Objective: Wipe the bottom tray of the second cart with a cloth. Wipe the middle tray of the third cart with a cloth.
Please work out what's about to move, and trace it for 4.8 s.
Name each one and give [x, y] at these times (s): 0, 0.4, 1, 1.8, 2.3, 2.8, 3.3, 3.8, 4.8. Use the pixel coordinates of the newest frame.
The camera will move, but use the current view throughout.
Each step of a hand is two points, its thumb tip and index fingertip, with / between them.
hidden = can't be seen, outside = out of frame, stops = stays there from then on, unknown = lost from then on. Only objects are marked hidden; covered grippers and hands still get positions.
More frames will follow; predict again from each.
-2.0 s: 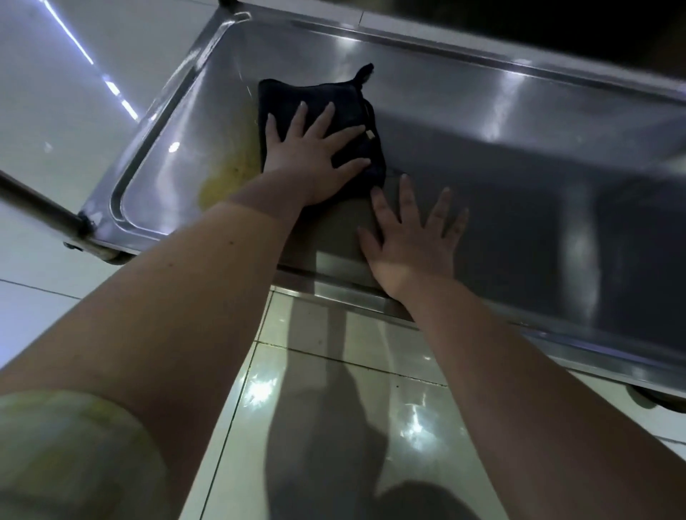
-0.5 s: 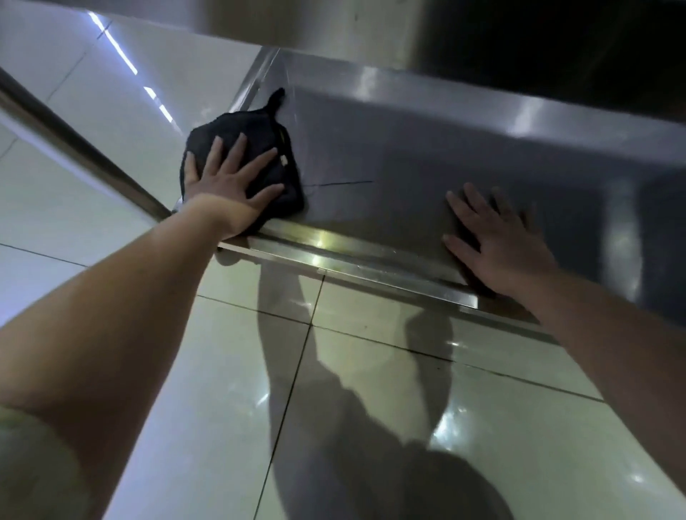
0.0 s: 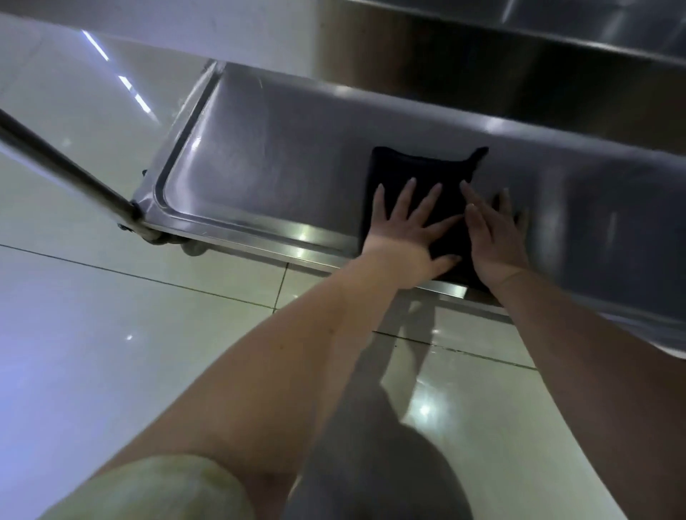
dark folded cleaning cloth: [421, 214] [250, 187] [517, 243] [555, 248] outside outside [547, 287] hidden hidden
left hand: [455, 257]/[458, 211] [287, 214]/[280, 172] [570, 296]/[566, 246] [594, 303]/[597, 254] outside [591, 326]/[634, 294] [421, 275]/[432, 256] unknown
right hand: [468, 203]/[463, 180] [435, 228]/[447, 190] [580, 251]/[575, 228] [682, 292]/[667, 274] outside [684, 363]/[671, 328] [676, 317]/[638, 271] unknown

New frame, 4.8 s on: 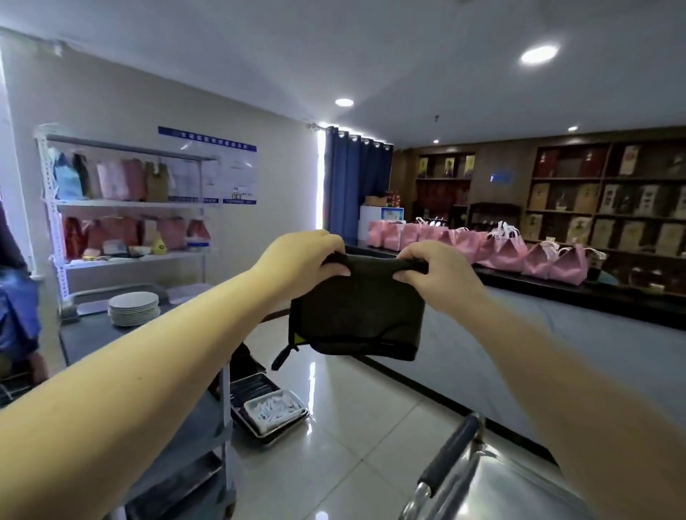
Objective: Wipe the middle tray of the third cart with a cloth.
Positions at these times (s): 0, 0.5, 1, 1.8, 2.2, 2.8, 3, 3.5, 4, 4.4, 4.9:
dark folded cleaning cloth: [357, 306] [333, 256] [368, 238] [447, 230] [501, 228] [577, 262] [591, 283] [616, 345] [675, 403] outside outside
left hand: [348, 262]/[342, 254] [327, 231]/[328, 227] [365, 220]/[367, 218] [446, 214]/[450, 213] [499, 213]/[504, 210] [578, 249]/[583, 248] [597, 272]/[604, 272] [631, 340]/[636, 342] outside outside outside
right hand: [393, 273]/[394, 270] [355, 238]/[356, 235] [386, 227]/[387, 226] [461, 219]/[462, 217] [517, 218]/[516, 216] [591, 254]/[592, 253] [604, 280]/[605, 277] [623, 347]/[627, 347] [673, 409]/[683, 407] outside [669, 462]/[680, 468]

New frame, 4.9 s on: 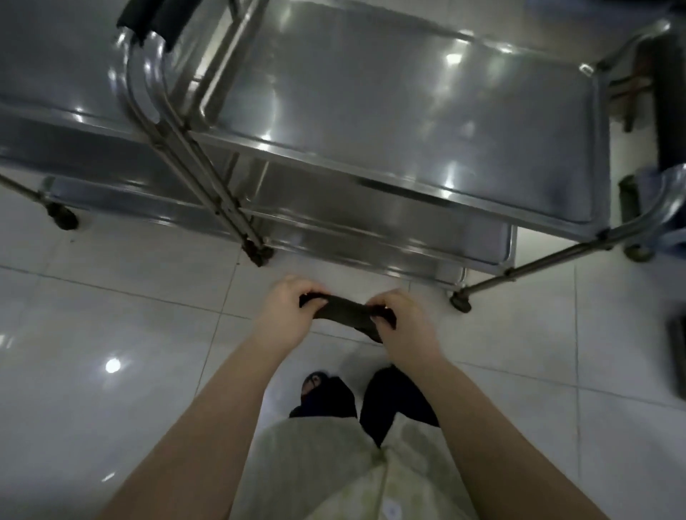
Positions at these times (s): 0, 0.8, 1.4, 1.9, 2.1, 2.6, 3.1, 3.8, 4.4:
dark folded cleaning cloth: [348, 314] [415, 280] [432, 229] [432, 230] [435, 226] [437, 222] [457, 228] [471, 222] [480, 210]
left hand: [320, 299]/[328, 292] [403, 271]/[407, 269] [408, 213]/[418, 199] [411, 209]/[415, 192] [411, 209]/[413, 192] [410, 208]/[414, 192] [411, 210]/[417, 196] [424, 208]/[421, 190] [448, 213]/[449, 194]
right hand: [377, 316]/[365, 308] [436, 287]/[435, 273] [426, 217]/[443, 202] [415, 219]/[428, 203] [416, 214]/[428, 199] [416, 211]/[429, 196] [436, 215]/[451, 201] [452, 209]/[466, 196] [462, 197]/[475, 184]

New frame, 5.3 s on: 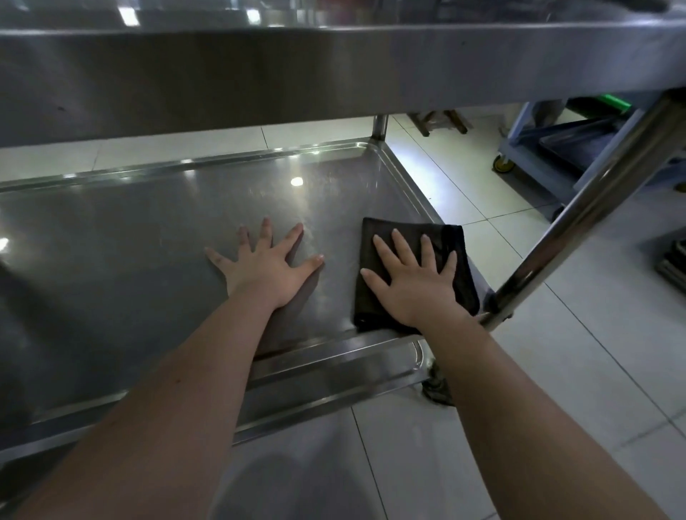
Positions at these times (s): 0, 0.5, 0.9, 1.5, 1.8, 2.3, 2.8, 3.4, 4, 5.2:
dark folded cleaning cloth: [414, 274] [365, 308] [433, 279] [368, 291] [311, 235] [274, 312] [262, 244] [191, 244] [173, 318] [111, 284]
left hand: [324, 253]/[300, 221] [320, 253]/[299, 222] [317, 249]/[301, 222] [218, 264]/[221, 237] [218, 260]/[223, 232] [204, 257]/[212, 230] [110, 275]/[121, 248] [108, 273]/[111, 242] [105, 272]/[111, 243] outside
right hand: [364, 267]/[376, 232] [315, 300]/[333, 259] [388, 268]/[405, 237] [316, 285]/[332, 246] [260, 230]/[280, 202] [215, 312]/[228, 268] [212, 243]/[231, 214] [134, 247]/[149, 217] [98, 330]/[119, 281] [32, 295]/[63, 254]

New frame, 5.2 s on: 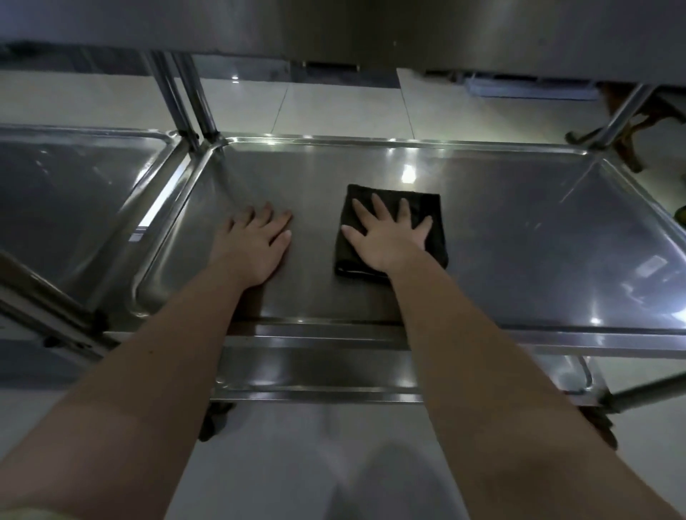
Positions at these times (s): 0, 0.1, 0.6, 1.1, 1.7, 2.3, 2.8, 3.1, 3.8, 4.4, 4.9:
dark folded cleaning cloth: [391, 233] [364, 232] [474, 234] [406, 260] [348, 287] [400, 271] [305, 275] [248, 270] [307, 239] [342, 220] [193, 267]
left hand: [286, 230]/[288, 206] [286, 230]/[287, 206] [291, 232]/[291, 207] [290, 233]/[289, 210] [292, 237]/[289, 211] [286, 230]/[287, 207] [334, 264]/[324, 230] [285, 264]/[264, 228] [342, 234]/[328, 206] [380, 220]/[363, 193] [231, 257]/[215, 223]
right hand: [343, 225]/[356, 200] [316, 227]/[327, 200] [426, 216]/[445, 198] [357, 254]/[368, 221] [292, 288]/[306, 247] [347, 251]/[371, 223] [356, 258]/[362, 230] [340, 270]/[350, 238] [352, 266]/[358, 232] [372, 260]/[391, 223] [366, 257]/[386, 225]

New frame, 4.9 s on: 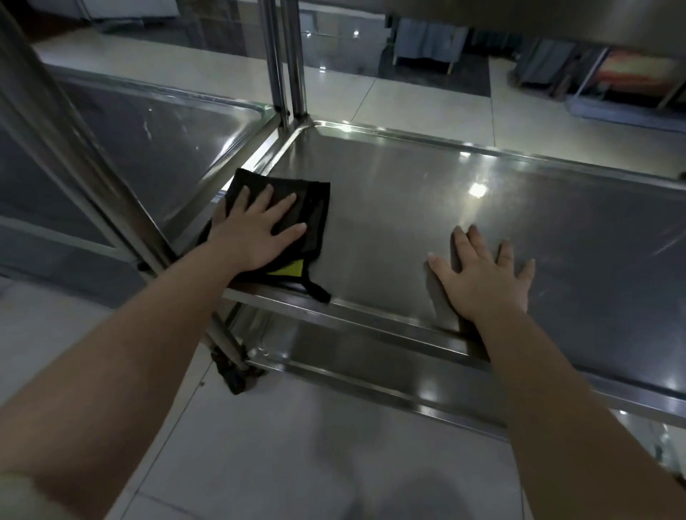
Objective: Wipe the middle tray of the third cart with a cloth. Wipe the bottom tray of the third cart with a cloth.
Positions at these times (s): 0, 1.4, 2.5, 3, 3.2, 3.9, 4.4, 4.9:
dark folded cleaning cloth: [268, 228] [618, 319] outside outside outside [580, 426] [575, 385] [594, 387]
left hand: [303, 225]/[294, 192] [570, 310]/[562, 260] outside outside outside [518, 386]/[519, 360] [514, 380]/[514, 352] [514, 382]/[517, 356]
right hand: [433, 253]/[460, 226] [605, 345]/[604, 319] unknown

